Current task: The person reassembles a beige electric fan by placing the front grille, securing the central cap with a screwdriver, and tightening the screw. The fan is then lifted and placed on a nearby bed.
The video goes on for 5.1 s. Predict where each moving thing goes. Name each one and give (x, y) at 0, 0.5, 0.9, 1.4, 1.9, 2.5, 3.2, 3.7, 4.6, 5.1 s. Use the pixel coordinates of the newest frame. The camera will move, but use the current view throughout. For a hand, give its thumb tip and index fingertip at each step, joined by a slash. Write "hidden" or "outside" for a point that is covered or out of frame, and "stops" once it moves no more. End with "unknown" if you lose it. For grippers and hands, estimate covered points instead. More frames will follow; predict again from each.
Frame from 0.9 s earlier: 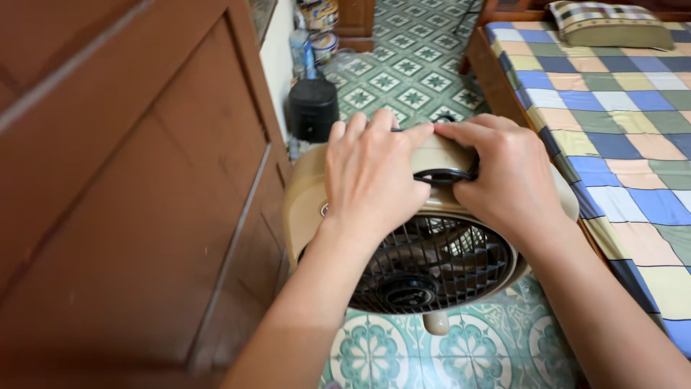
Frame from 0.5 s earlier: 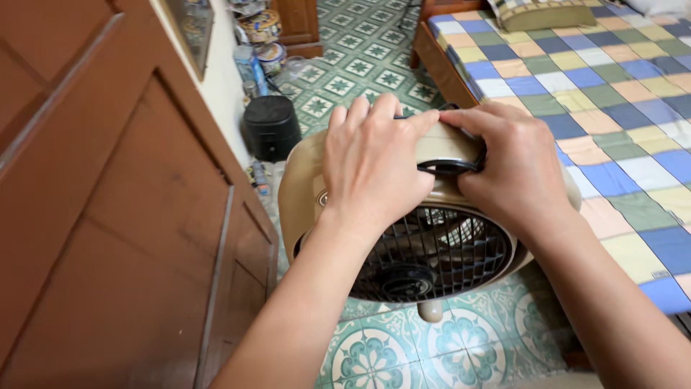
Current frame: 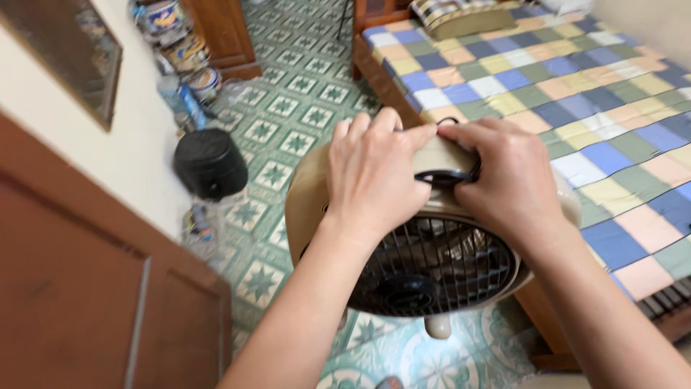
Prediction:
beige electric fan: (426, 224) (474, 168) (486, 136) (524, 118) (581, 103) (611, 77) (622, 109) (612, 131) (588, 141) (588, 142)
left hand: (411, 175)/(435, 131) (468, 125)/(495, 86) (488, 100)/(518, 66) (534, 89)/(567, 55) (589, 76)/(622, 46) (619, 57)/(658, 30) (626, 97)/(667, 73) (614, 117)/(651, 103) (585, 136)/(614, 116) (579, 140)/(611, 119)
right hand: (463, 179)/(444, 128) (512, 136)/(502, 87) (530, 115)/(526, 69) (574, 108)/(576, 64) (625, 97)/(631, 57) (652, 76)/(663, 40) (649, 114)/(670, 83) (628, 138)/(652, 111) (598, 151)/(618, 126) (586, 146)/(615, 124)

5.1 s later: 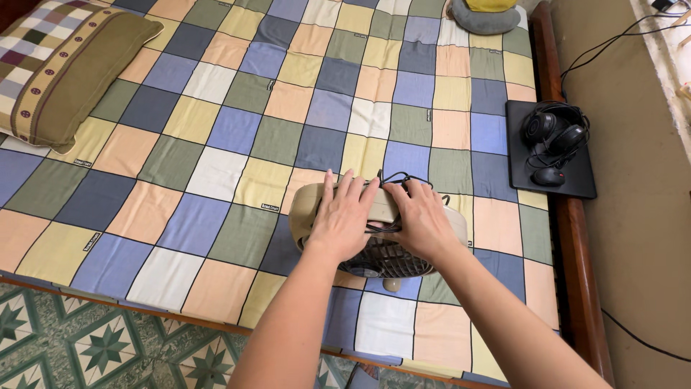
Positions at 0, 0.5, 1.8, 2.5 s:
beige electric fan: (378, 231) (374, 228) (374, 233) (360, 240)
left hand: (364, 227)/(374, 178) (362, 236)/(369, 177) (381, 240)/(367, 175) (357, 208)/(319, 175)
right hand: (379, 234)/(385, 184) (392, 243)/(393, 176) (398, 225)/(412, 174) (390, 209)/(401, 176)

